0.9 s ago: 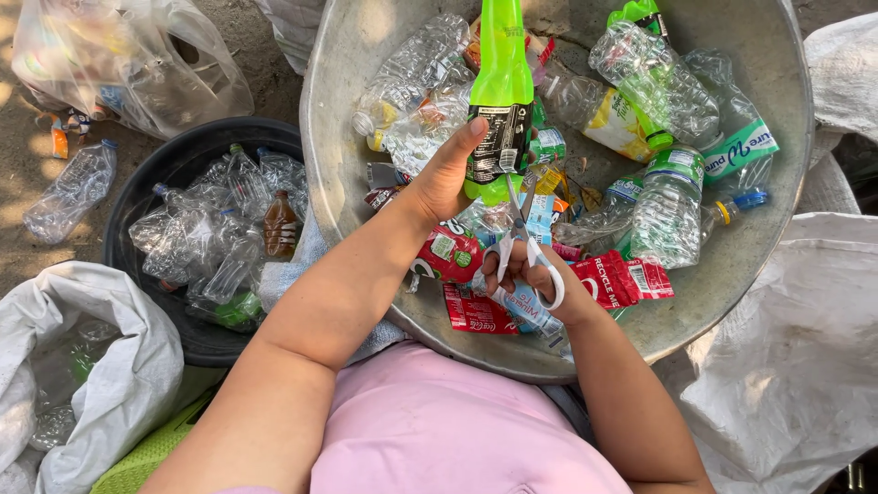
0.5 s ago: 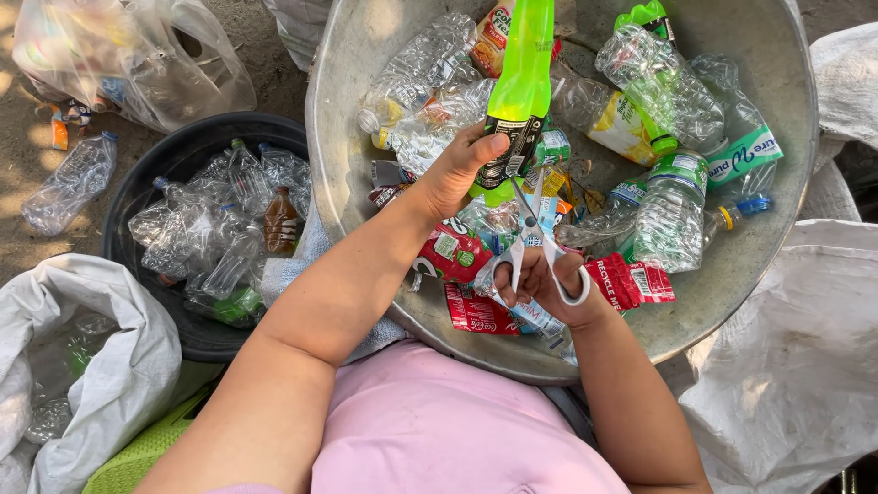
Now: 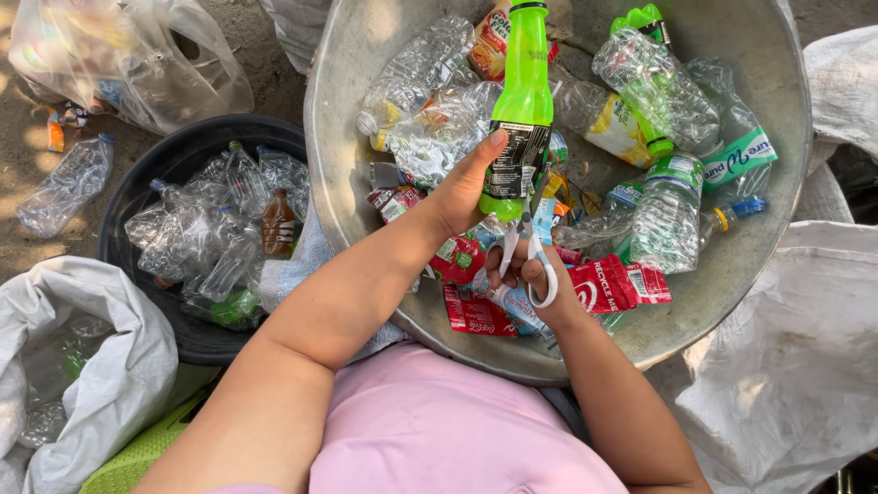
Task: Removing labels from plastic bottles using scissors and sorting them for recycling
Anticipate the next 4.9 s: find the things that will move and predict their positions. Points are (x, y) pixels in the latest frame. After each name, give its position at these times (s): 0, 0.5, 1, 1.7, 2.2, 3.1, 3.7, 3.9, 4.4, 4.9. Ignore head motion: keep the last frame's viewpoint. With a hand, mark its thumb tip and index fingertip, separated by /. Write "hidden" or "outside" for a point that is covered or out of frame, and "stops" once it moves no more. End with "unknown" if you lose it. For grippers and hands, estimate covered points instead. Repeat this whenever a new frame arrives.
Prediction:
green Mountain Dew bottle: (521, 113) (518, 105) (520, 106) (533, 123) (544, 131) (564, 180) (569, 190) (568, 188) (566, 189) (557, 180)
white-handled scissors: (525, 222) (521, 217) (522, 217) (536, 217) (550, 216) (634, 240) (632, 233) (624, 233) (633, 236) (645, 229)
black and green Mountain Dew label: (516, 161) (511, 155) (514, 155) (524, 175) (531, 185) (535, 216) (538, 225) (539, 224) (540, 229) (541, 218)
left hand: (501, 135)/(531, 133) (501, 135)/(526, 123) (501, 138)/(522, 122) (514, 153)/(534, 135) (525, 165)/(542, 143) (540, 184)/(552, 202) (550, 199)/(558, 203) (556, 199)/(561, 197) (560, 211)/(561, 197) (552, 201)/(544, 168)
right hand: (535, 265)/(485, 265) (517, 256)/(495, 263) (515, 256)/(499, 267) (527, 254)/(506, 263) (549, 251)/(517, 259) (569, 226)/(615, 217) (569, 221)/(611, 214) (568, 219)/(612, 215) (567, 227)/(610, 215) (568, 222)/(617, 212)

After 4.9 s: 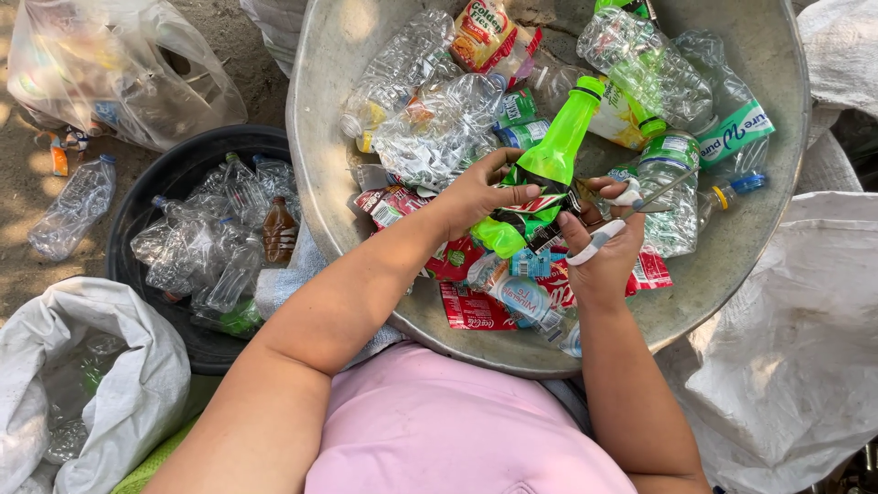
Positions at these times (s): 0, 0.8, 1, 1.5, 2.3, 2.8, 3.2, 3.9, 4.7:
green Mountain Dew bottle: (545, 167) (535, 150) (532, 147) (527, 157) (499, 166) (485, 152) (475, 147) (477, 151) (385, 58)
white-handled scissors: (634, 211) (642, 206) (645, 204) (636, 204) (665, 200) (708, 203) (630, 210) (598, 256) (605, 192)
black and green Mountain Dew label: (530, 209) (530, 203) (530, 199) (523, 199) (531, 215) (561, 206) (514, 200) (515, 233) (534, 201)
left hand: (540, 190)/(531, 156) (527, 181)/(512, 133) (522, 181)/(514, 153) (507, 167)/(523, 151) (511, 145)/(513, 129) (518, 151)/(495, 133) (503, 133)/(484, 124) (507, 133)/(485, 132) (405, 11)/outside
right hand: (556, 211)/(604, 196) (558, 210)/(608, 198) (560, 210)/(610, 196) (557, 208)/(603, 195) (581, 207)/(623, 193) (622, 204)/(658, 191) (554, 253)/(577, 209) (533, 297)/(540, 252) (571, 204)/(609, 173)

